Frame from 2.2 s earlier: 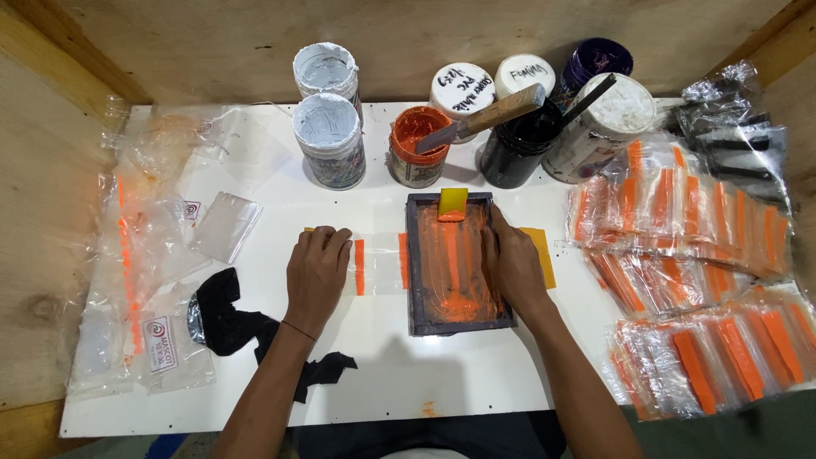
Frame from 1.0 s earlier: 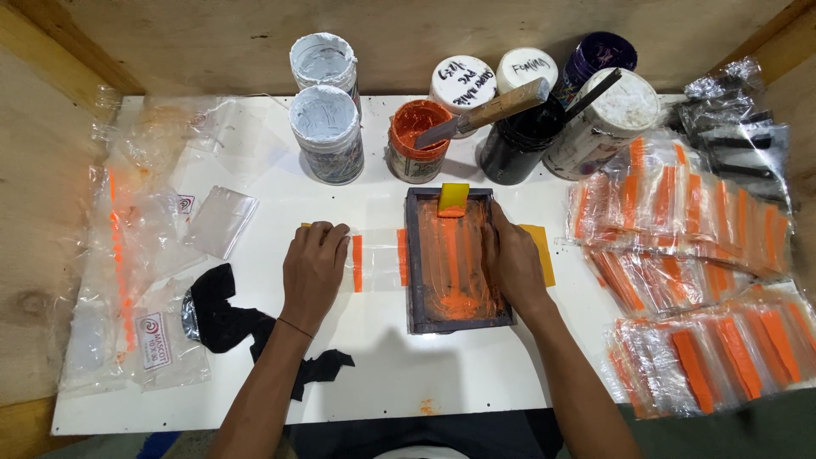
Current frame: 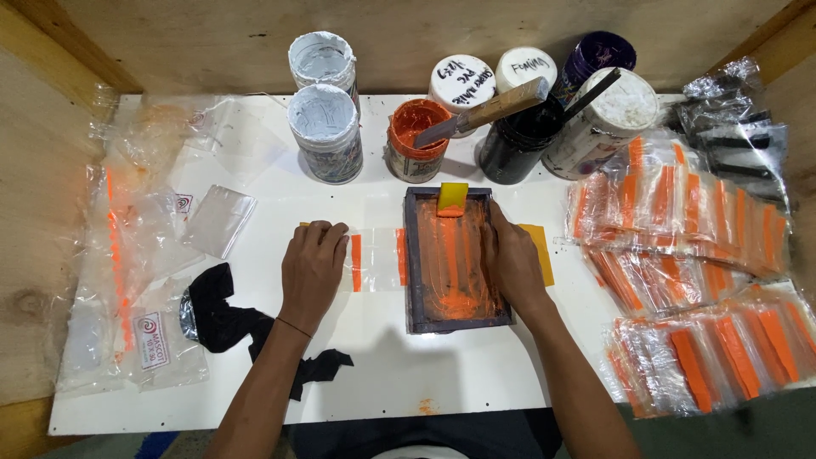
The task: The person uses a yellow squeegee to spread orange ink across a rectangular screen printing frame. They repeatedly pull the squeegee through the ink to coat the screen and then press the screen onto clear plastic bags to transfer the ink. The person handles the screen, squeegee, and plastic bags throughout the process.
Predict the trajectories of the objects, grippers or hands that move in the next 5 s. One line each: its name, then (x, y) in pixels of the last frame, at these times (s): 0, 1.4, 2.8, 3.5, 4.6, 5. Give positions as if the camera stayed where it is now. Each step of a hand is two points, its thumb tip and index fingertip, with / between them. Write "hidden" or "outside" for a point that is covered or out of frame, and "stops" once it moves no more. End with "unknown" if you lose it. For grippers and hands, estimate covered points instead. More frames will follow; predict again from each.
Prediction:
rectangular screen printing frame: (456, 260) (494, 257) stops
yellow squeegee: (453, 199) (453, 199) (453, 199) (486, 200) (497, 232) (494, 254)
left hand: (346, 237)/(344, 230) (339, 236)/(335, 229) (339, 235)/(336, 230) (337, 230)/(335, 226) (497, 358)/(510, 331) (497, 358)/(509, 333)
right hand: (487, 227)/(489, 202) (524, 225)/(526, 199) (522, 225)/(531, 202) (503, 214)/(493, 182) (510, 245)/(493, 230) (508, 269)/(492, 250)

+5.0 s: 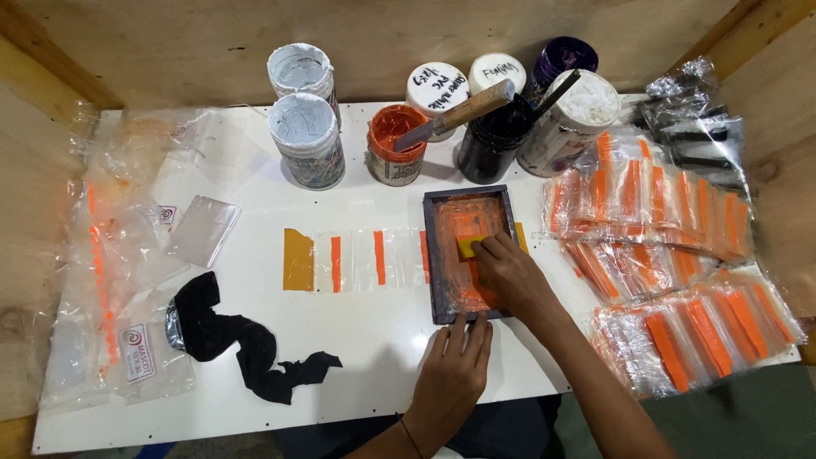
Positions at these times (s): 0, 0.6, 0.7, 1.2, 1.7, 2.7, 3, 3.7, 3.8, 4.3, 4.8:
yellow squeegee: (471, 247) (474, 285) (475, 289) (471, 218) (468, 192) stops
left hand: (480, 350)/(490, 325) (481, 350)/(491, 325) (480, 351)/(491, 325) (479, 350)/(488, 326) (478, 350)/(490, 326) (317, 228)/(317, 224) stops
right hand: (488, 264)/(472, 247) (497, 304)/(480, 284) (498, 307)/(480, 288) (486, 228)/(477, 221) (489, 204)/(493, 181) (500, 207)/(502, 188) stops

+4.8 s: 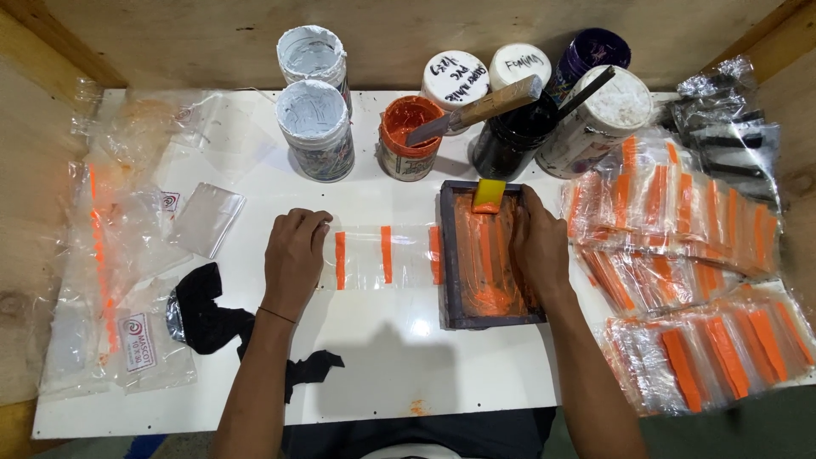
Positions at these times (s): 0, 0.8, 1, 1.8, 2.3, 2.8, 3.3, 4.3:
rectangular screen printing frame: (491, 255) (491, 254) (491, 254) (492, 255) (492, 255) (492, 256) (492, 255) (429, 357)
right hand: (519, 209)/(519, 187) (520, 209)/(521, 188) (521, 210)/(520, 188) (520, 211)/(521, 187) (523, 213)/(522, 187) (522, 210)/(522, 187) (523, 211)/(523, 187) (377, 319)/(355, 309)

